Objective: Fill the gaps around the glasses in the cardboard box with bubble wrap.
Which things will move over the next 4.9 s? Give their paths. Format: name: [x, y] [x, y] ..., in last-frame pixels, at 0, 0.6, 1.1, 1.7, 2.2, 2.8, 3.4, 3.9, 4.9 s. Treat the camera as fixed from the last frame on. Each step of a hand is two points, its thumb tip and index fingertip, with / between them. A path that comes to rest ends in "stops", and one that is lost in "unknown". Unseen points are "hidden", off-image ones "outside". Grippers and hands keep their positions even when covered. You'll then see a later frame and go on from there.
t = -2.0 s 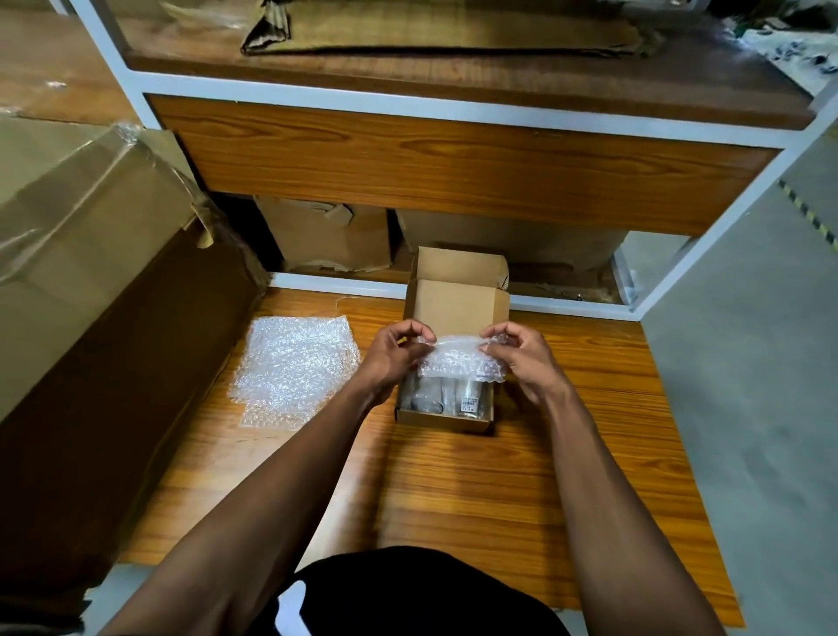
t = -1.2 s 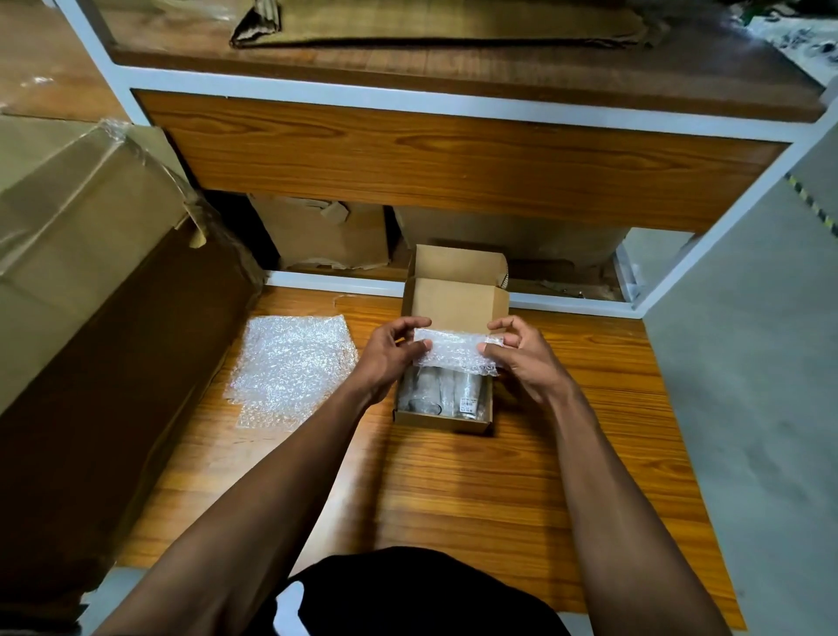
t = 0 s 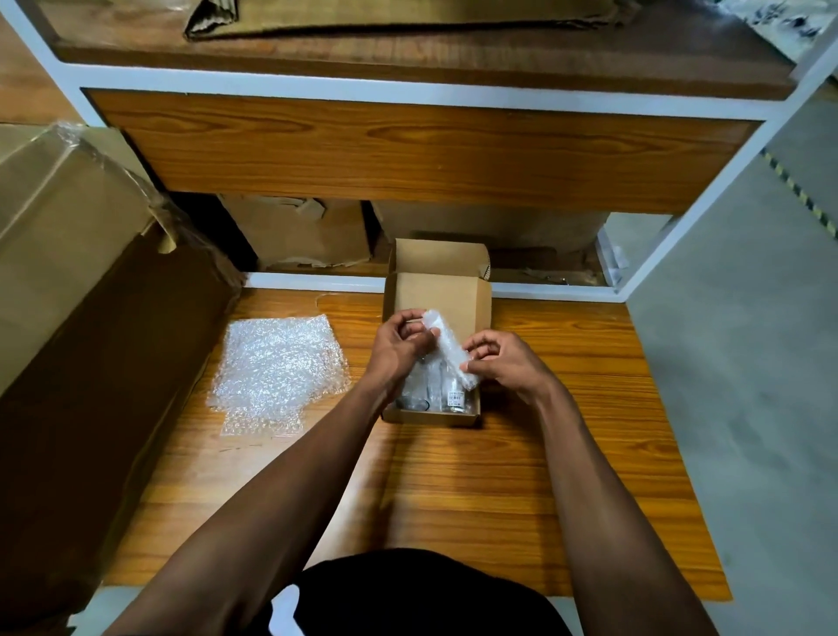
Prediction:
clear bubble wrap sheet: [449, 349] [467, 378] [471, 381] [473, 383] [471, 387] [474, 388] [477, 383] hidden hidden
left hand: [437, 335]/[424, 317] [466, 363]/[458, 349] [468, 365]/[462, 351] [469, 366]/[467, 354] [465, 380]/[467, 374] [470, 394]/[466, 379] [435, 381]/[436, 347] [436, 395]/[436, 347] [437, 398]/[430, 354]
right hand: [465, 371]/[465, 351] [475, 386]/[484, 370] [476, 378]/[475, 357] [476, 361]/[475, 353] [477, 358]/[475, 348] [478, 356]/[474, 350] [475, 404]/[472, 356] [468, 410]/[468, 354] [462, 397]/[455, 346]

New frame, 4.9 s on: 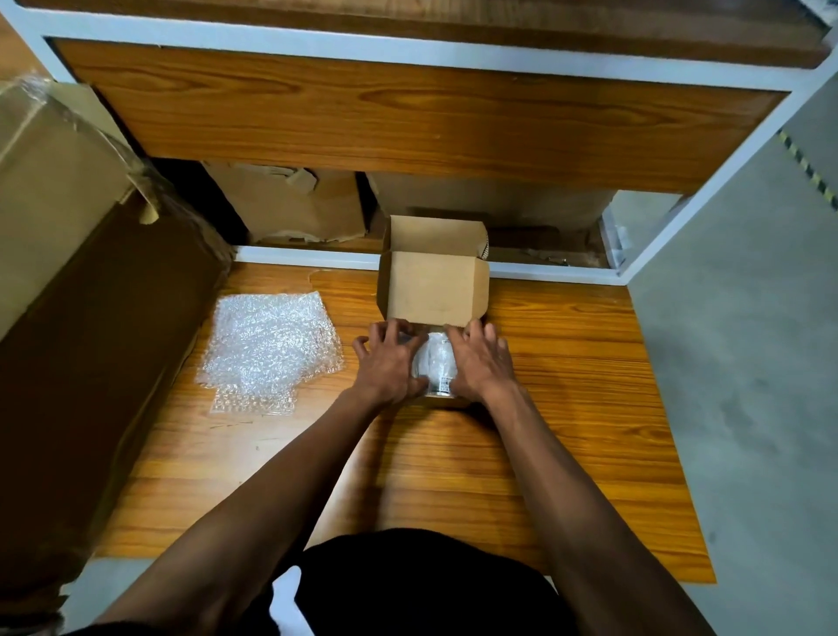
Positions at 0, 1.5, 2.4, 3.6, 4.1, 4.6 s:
clear bubble wrap sheet: [274, 345] [274, 345] [274, 345] [274, 345] [280, 335] [312, 330]
left hand: [430, 379]/[424, 335] [394, 387]/[392, 338] [411, 357]/[398, 336] [291, 323]/[273, 292] [301, 317]/[300, 309] [321, 308]/[319, 298]
right hand: [456, 379]/[450, 327] [458, 386]/[457, 330] [468, 372]/[454, 331] [312, 349]/[315, 321] [312, 345]/[327, 299] [340, 300]/[337, 285]

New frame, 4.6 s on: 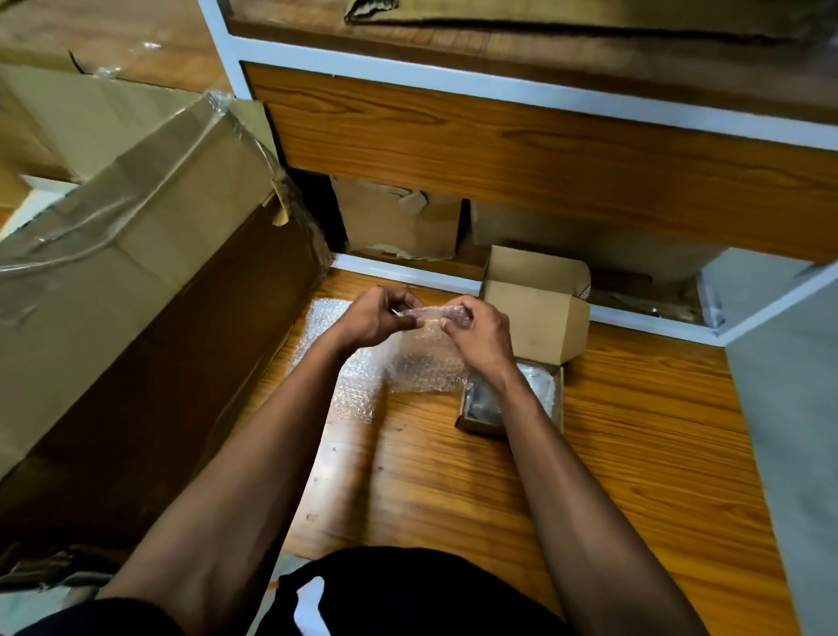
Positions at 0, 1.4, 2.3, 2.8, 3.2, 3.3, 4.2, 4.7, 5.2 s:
clear bubble wrap sheet: [426, 349] [559, 377] [569, 379] [561, 391] [557, 375] [557, 371] [555, 335] [553, 332] [552, 341]
left hand: [422, 326]/[421, 316] [517, 348]/[507, 343] [513, 351]/[503, 333] [482, 342]/[504, 345] [484, 316]/[506, 333] [507, 326]/[507, 328] [489, 304]/[506, 314] [507, 321]/[506, 311] [496, 327]/[504, 332]
right hand: [444, 321]/[443, 307] [568, 333]/[568, 314] [580, 360]/[589, 342] [595, 365]/[588, 360] [581, 356]/[575, 345] [574, 364]/[575, 339] [590, 335]/[577, 330] [574, 341]/[570, 323] [578, 351]/[570, 345]

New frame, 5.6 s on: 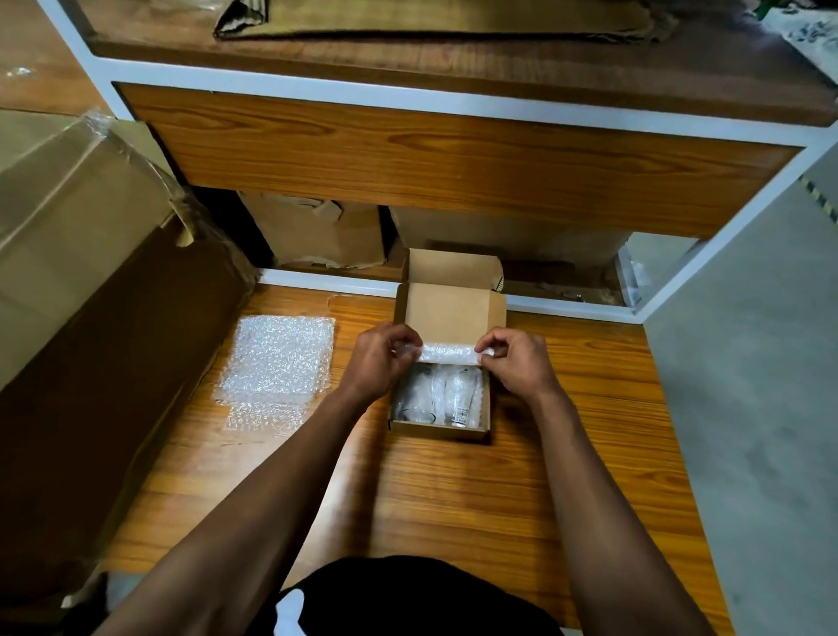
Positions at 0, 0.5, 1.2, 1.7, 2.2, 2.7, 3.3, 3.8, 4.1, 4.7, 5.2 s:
left hand: [417, 353]/[418, 347] [417, 358]/[417, 350] [410, 367]/[414, 360] [433, 385]/[433, 363] [435, 387]/[433, 364] [422, 389]/[421, 363] [411, 393]/[401, 379] [428, 386]/[420, 365] [434, 381]/[425, 371] [410, 382]/[403, 371] [334, 366]/[332, 359]
right hand: [482, 361]/[476, 351] [477, 365]/[473, 358] [481, 390]/[473, 371] [459, 400]/[454, 365] [443, 394]/[448, 362] [451, 398]/[459, 370] [456, 398]/[472, 382] [457, 398]/[471, 380] [455, 396]/[472, 380] [455, 399]/[479, 381] [402, 388]/[404, 374]

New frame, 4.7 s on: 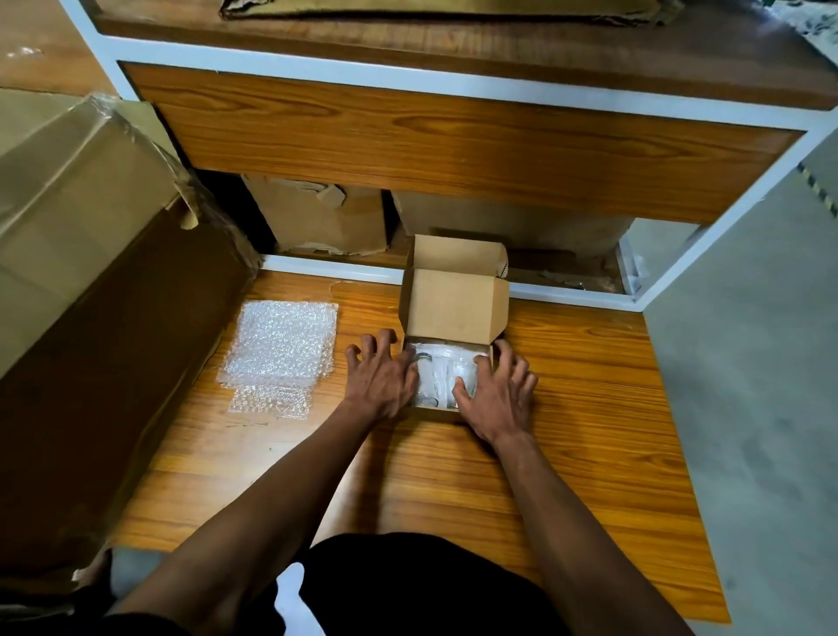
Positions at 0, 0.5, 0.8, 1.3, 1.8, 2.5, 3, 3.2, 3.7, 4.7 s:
clear bubble wrap sheet: [280, 342] [280, 342] [280, 342] [280, 342] [283, 346] [315, 328] [362, 347] [373, 361] [410, 381] [458, 356]
left hand: [413, 365]/[406, 355] [338, 349]/[336, 342] [320, 362]/[310, 350] [303, 342]/[303, 308] [314, 330]/[309, 322] [319, 315]/[317, 312] [364, 346]/[350, 322] [368, 355]/[352, 323] [380, 348]/[388, 345] [416, 339]/[417, 335]
right hand: [458, 382]/[481, 365] [406, 370]/[408, 357] [346, 363]/[342, 354] [330, 349]/[344, 312] [336, 331]/[339, 316] [357, 310]/[365, 300] [424, 327]/[427, 316] [424, 355]/[451, 334] [482, 369]/[465, 359] [501, 347]/[497, 339]

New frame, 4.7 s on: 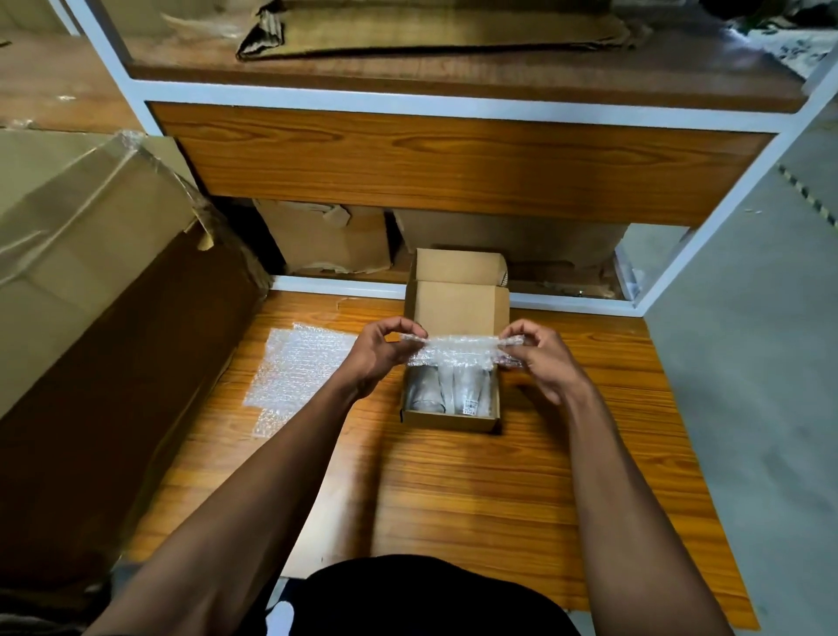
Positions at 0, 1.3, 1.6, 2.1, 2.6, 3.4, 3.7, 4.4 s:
clear bubble wrap sheet: [462, 351] [455, 403] [453, 407] [450, 412] [452, 413] [446, 414] [447, 414] [457, 412]
left hand: [422, 343]/[423, 340] [417, 401]/[423, 394] [417, 402]/[425, 399] [423, 417]/[428, 407] [417, 423]/[422, 407] [421, 425]/[409, 413] [420, 422]/[410, 413] [453, 430]/[447, 409]
right hand: [504, 349]/[500, 341] [488, 405]/[480, 397] [486, 413]/[478, 410] [472, 414]/[482, 413] [478, 432]/[490, 419] [466, 430]/[483, 416] [466, 427]/[480, 412] [461, 430]/[470, 410]

